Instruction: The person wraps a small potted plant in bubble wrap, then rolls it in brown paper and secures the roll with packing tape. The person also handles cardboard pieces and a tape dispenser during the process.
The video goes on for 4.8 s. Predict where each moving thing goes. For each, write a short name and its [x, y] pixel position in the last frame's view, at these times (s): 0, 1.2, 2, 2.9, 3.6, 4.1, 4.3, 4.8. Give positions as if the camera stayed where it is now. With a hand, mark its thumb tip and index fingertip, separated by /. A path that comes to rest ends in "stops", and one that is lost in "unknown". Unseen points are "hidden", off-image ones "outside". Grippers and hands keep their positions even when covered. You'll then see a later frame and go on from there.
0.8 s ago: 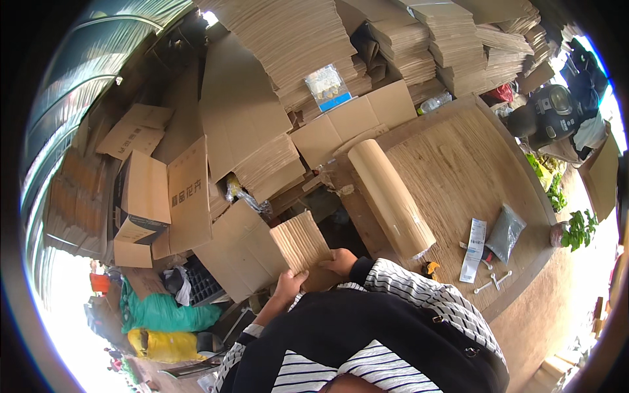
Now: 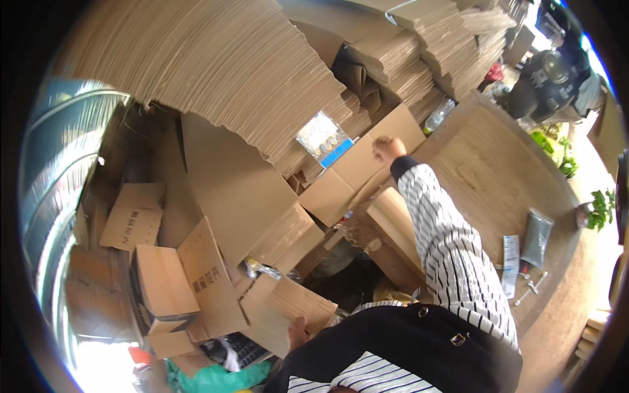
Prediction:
stack of small cardboard strips: [301, 306] [299, 288] [298, 288] [305, 282] [274, 209] [280, 195] [276, 201] [274, 195]
open cardboard box with printed characters: [192, 285] [192, 285] [192, 285] [192, 285] [185, 292] [192, 298] [198, 294] [198, 294]
left hand: [302, 320]/[301, 316] [305, 301]/[303, 301] [302, 302]/[304, 301] [310, 297]/[312, 297] [240, 304]/[240, 296] [200, 262]/[203, 255] [224, 250]/[226, 248] [262, 254]/[252, 252]
right hand: [366, 154]/[366, 153] [391, 116]/[389, 116] [358, 107]/[362, 107] [376, 139]/[376, 134] [280, 207]/[282, 203] [280, 192]/[283, 182] [274, 197]/[278, 187] [273, 192]/[274, 185]

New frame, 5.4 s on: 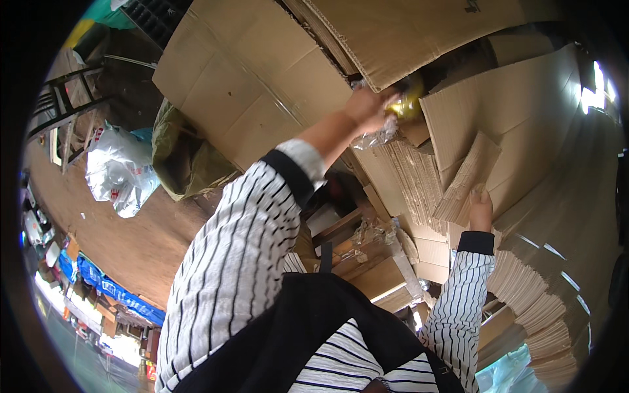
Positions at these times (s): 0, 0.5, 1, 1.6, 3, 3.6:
yellow packing tape roll: [404, 101] [365, 127] hidden hidden [265, 124] [266, 138]
crumpled clear plastic wrap: [377, 134] [352, 162] [299, 137] stops
flat creased cardboard sheet: [417, 130] [417, 130] [417, 130] [417, 130] [417, 130] [369, 150]
left hand: [393, 117]/[394, 92] [356, 154]/[359, 128] [394, 112]/[416, 95] [403, 94]/[387, 86] [276, 132]/[255, 107] [260, 132]/[250, 120]
right hand: [473, 188]/[476, 185] [475, 187]/[475, 187] [473, 184]/[475, 185] [477, 180]/[480, 180] [465, 194]/[480, 189] [399, 174]/[420, 156]

